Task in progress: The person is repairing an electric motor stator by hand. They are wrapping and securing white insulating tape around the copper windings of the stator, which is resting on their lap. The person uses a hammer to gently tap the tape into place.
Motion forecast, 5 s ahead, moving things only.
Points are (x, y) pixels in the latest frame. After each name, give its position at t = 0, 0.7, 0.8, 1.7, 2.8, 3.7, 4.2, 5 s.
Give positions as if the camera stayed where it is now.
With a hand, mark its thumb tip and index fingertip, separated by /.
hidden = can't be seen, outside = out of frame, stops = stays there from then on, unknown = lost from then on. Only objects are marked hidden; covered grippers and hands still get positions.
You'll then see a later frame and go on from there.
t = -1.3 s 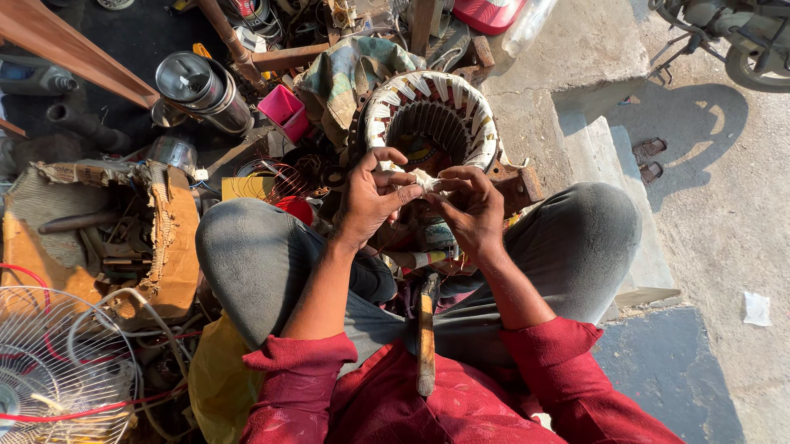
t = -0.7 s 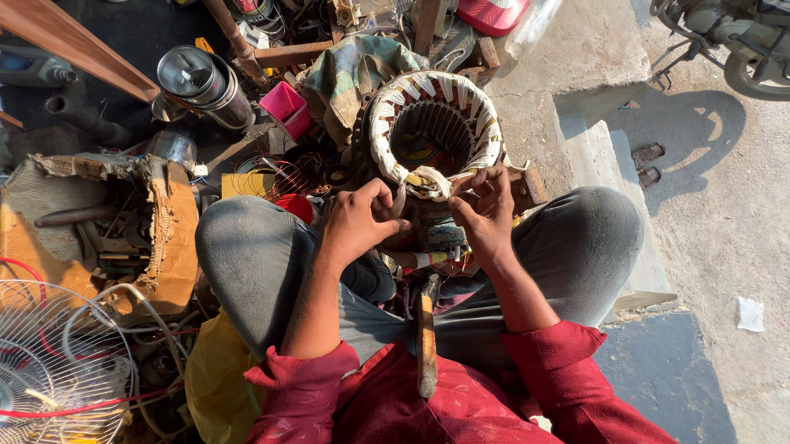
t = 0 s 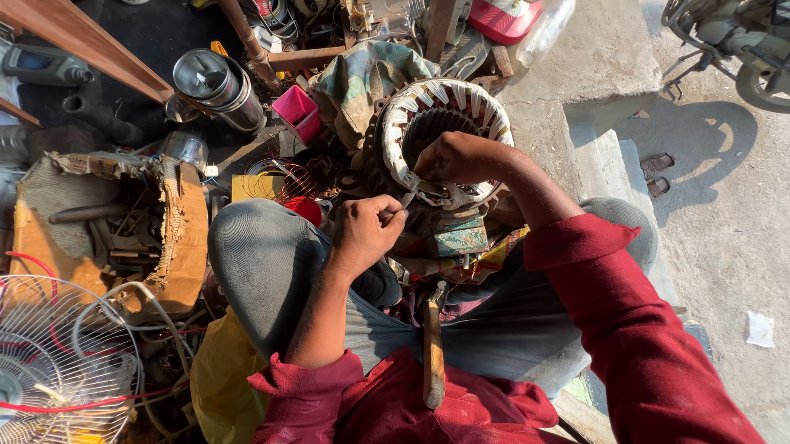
white insulating tape strip: (411, 192) (412, 187) (410, 187) (410, 191) (440, 181) (443, 185) (444, 186) (449, 189)
left hand: (403, 213)/(398, 215) (405, 205)/(400, 203) (404, 205)/(398, 203) (382, 231)/(373, 219) (442, 182)/(428, 169) (446, 201)/(427, 169) (440, 189)/(420, 165) (443, 204)/(430, 171)
right hand: (427, 180)/(416, 175) (443, 159)/(449, 157) (436, 170)/(442, 157) (438, 195)/(447, 177) (443, 207)/(444, 196) (454, 209)/(456, 205) (460, 200)/(462, 198) (468, 203)/(492, 198)

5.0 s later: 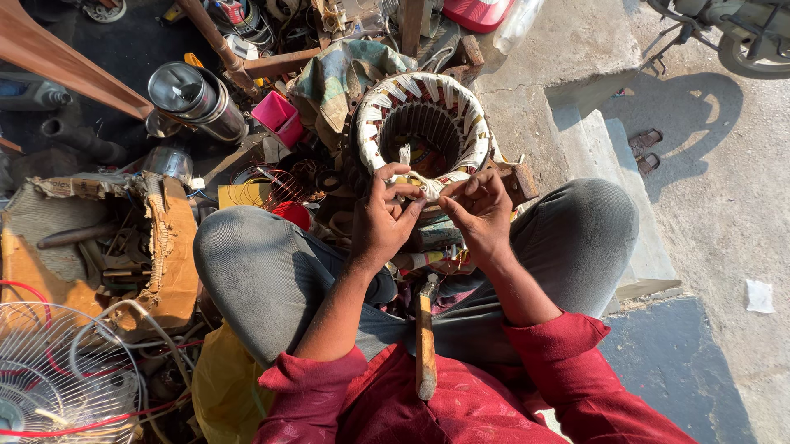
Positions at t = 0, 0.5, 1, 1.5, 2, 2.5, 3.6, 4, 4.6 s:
white insulating tape strip: (426, 187) (408, 196) (408, 199) (412, 194) (415, 196) (409, 195) (420, 199) (414, 199) (421, 188)
left hand: (421, 202)/(405, 171) (413, 216)/(393, 180) (415, 219)/(393, 170) (411, 210)/(391, 181) (415, 216)/(393, 180) (408, 208)/(389, 185) (420, 217)/(414, 185) (408, 217)/(400, 216) (419, 208)/(402, 177)
right hand: (445, 199)/(469, 192) (427, 228)/(438, 228) (423, 218)/(423, 210) (426, 218)/(429, 199) (420, 224)/(423, 213) (423, 217)/(431, 205) (430, 219)/(430, 213) (428, 221)/(426, 215) (432, 195)/(441, 192)

